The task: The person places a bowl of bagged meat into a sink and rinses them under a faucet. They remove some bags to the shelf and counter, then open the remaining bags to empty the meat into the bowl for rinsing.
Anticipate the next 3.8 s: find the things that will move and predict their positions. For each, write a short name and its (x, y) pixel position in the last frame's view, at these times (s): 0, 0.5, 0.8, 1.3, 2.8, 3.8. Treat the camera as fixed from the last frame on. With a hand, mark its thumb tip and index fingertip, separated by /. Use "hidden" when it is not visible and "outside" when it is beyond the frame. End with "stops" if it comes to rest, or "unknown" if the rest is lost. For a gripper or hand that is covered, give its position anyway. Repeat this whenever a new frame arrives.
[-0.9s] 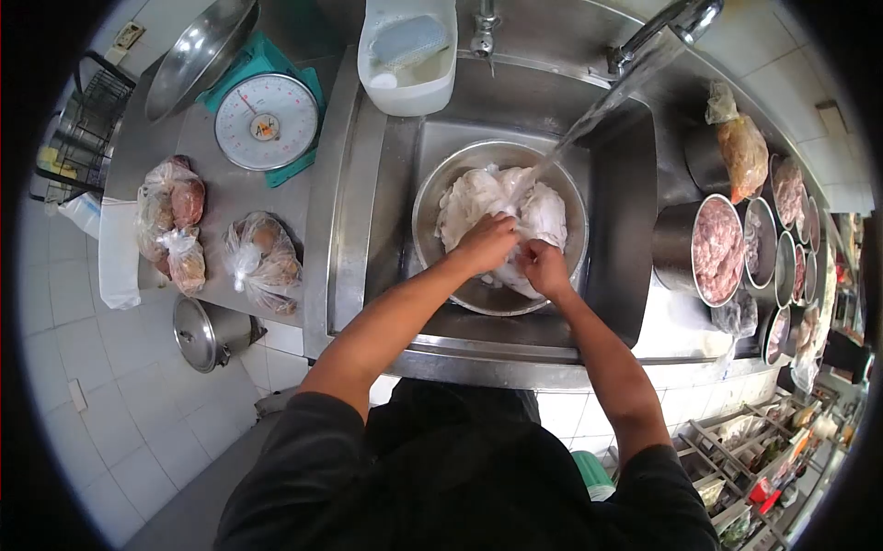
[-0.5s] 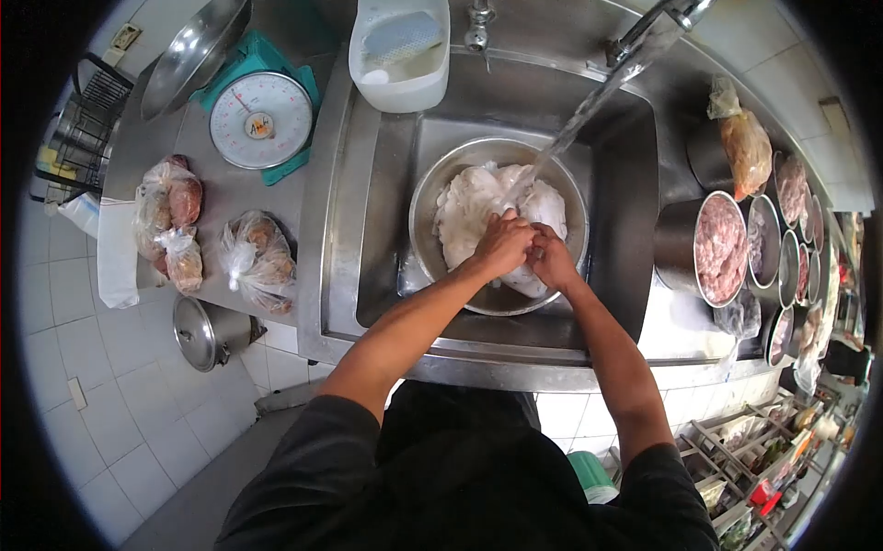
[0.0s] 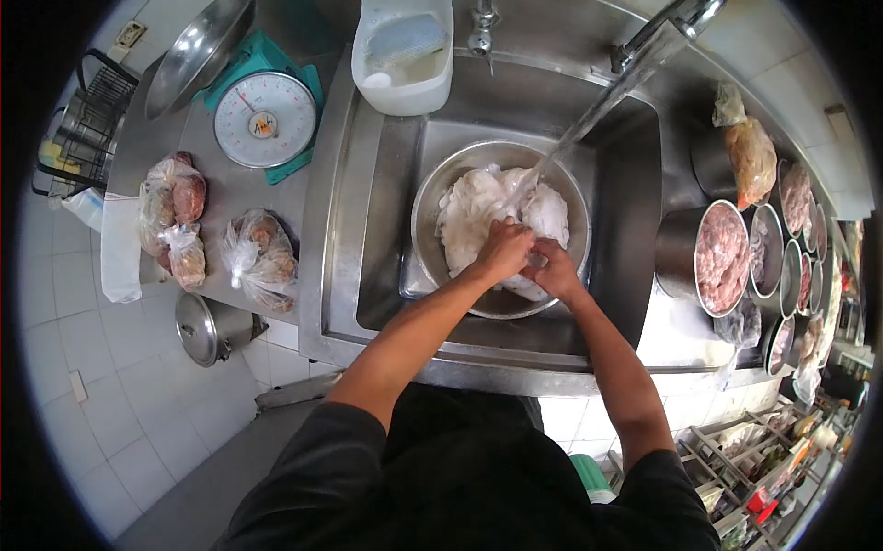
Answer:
clear plastic bag of pale meat: (535, 242) (535, 238) (538, 236) (541, 236) (514, 264) (525, 277)
left hand: (523, 252)/(527, 245) (522, 253)/(525, 248) (527, 248)/(527, 246) (531, 247)/(528, 246) (505, 231)/(506, 210) (480, 228)/(513, 231)
right hand: (529, 262)/(530, 250) (525, 263)/(526, 253) (526, 260)/(530, 250) (526, 259)/(532, 250) (526, 261)/(529, 259) (556, 254)/(552, 247)

